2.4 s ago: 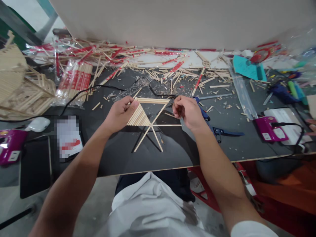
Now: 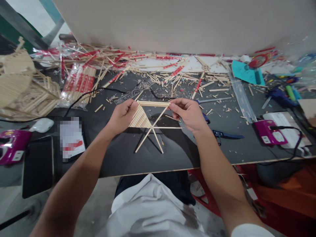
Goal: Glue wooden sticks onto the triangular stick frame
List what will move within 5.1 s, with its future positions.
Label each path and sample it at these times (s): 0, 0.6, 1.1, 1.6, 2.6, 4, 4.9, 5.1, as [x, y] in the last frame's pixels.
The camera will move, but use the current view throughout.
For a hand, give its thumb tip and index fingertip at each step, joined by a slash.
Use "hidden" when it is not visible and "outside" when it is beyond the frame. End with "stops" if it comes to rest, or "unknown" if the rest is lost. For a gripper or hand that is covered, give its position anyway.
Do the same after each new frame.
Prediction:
spoked wooden stick frame: [150, 124] [155, 129] [155, 133] [155, 133] [148, 127] [149, 130] stops
long wooden stick: hidden hidden hidden hidden hidden [197, 87] [200, 60] [174, 88]
left hand: [138, 103]/[130, 112] [144, 109]/[138, 118] [147, 112]/[143, 120] [148, 113]/[143, 121] [140, 115]/[133, 119] [131, 108]/[130, 108] [138, 112]/[138, 113] [142, 110]/[143, 106]
right hand: [169, 104]/[170, 106] [164, 112]/[160, 106] [157, 116]/[155, 114] [157, 116]/[157, 117] [173, 103]/[174, 107] [190, 84]/[190, 88] [198, 58]/[204, 58] [180, 84]/[185, 81]

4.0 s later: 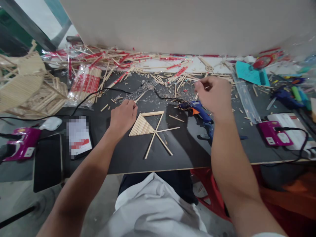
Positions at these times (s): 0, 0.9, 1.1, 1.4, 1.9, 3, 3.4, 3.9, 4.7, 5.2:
long wooden stick: [200, 88] [204, 61] [178, 89] [164, 100] [147, 93] [152, 112] [153, 110] stops
left hand: [135, 108]/[134, 108] [142, 112]/[142, 113] [147, 110]/[147, 106] [151, 112]/[152, 108] [136, 104]/[138, 107] [142, 113]/[147, 114] [148, 111]/[149, 111] [145, 111]/[150, 110] [139, 108]/[147, 109] [143, 110]/[147, 110]
right hand: [194, 85]/[193, 88] [202, 59]/[208, 59] [185, 84]/[190, 81] [166, 98]/[167, 99] unknown

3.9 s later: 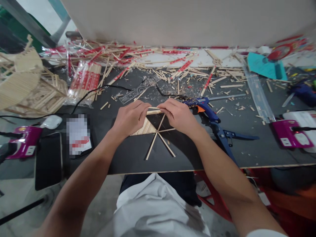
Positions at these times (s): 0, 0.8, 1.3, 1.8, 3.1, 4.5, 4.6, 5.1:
left hand: [146, 109]/[151, 108] [139, 106]/[148, 107] [143, 108]/[148, 108] [140, 112]/[141, 112] [142, 112]/[144, 113] [147, 114]/[146, 113] stops
right hand: [161, 109]/[157, 111] [162, 109]/[158, 110] [162, 110]/[158, 111] [161, 113]/[159, 115] [161, 113]/[157, 116] [168, 112]/[167, 112] [169, 111]/[168, 111] [144, 145]/[159, 147]

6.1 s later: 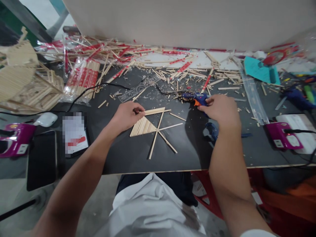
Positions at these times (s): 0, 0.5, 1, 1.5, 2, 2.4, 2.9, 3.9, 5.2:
left hand: [144, 114]/[144, 113] [148, 109]/[149, 108] [159, 119]/[157, 112] [156, 119]/[157, 121] [141, 111]/[138, 110] [148, 129]/[145, 110] [149, 126]/[150, 112] stops
right hand: [199, 108]/[204, 104] [216, 78]/[201, 103] [177, 94]/[170, 114] [167, 99]/[168, 116] [169, 108]/[170, 108] [166, 112]/[168, 111] [166, 112]/[169, 111] [174, 112]/[174, 110] [168, 112]/[171, 113]

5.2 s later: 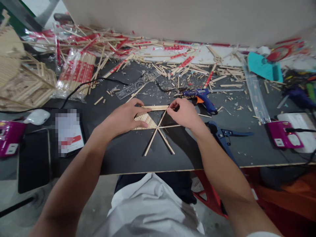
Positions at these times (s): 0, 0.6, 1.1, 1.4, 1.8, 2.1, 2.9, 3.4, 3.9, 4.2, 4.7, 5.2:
left hand: [148, 124]/[150, 110] [149, 124]/[150, 110] [149, 124]/[151, 110] [148, 124]/[149, 110] [155, 111]/[154, 111] [155, 110]/[154, 111] [152, 107]/[153, 108] [154, 110]/[156, 108] stops
right hand: [169, 110]/[171, 111] [169, 109]/[171, 111] [168, 109]/[170, 111] [168, 109]/[171, 110] [169, 109]/[170, 110] [168, 109]/[170, 110] [167, 107]/[169, 107] [165, 109]/[164, 109] [164, 111]/[164, 111] [164, 114]/[165, 113] [163, 115]/[165, 114] [162, 115]/[164, 114]

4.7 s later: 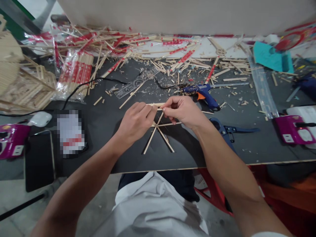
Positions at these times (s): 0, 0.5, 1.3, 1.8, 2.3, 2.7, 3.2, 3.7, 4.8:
long wooden stick: [159, 109] [159, 109] [163, 107] [163, 100] [161, 106] stops
blue ratchet cutter: [225, 133] [225, 133] [225, 136] [198, 134] [170, 121] [169, 120] [169, 119] [167, 118] [173, 112]
right hand: [162, 113]/[164, 112] [160, 113]/[163, 113] [225, 149]/[233, 127] [204, 145]/[194, 145] [174, 129]/[165, 128] [174, 129]/[165, 129] [174, 130]/[164, 130] [171, 129]/[169, 142] [175, 121]/[173, 137]

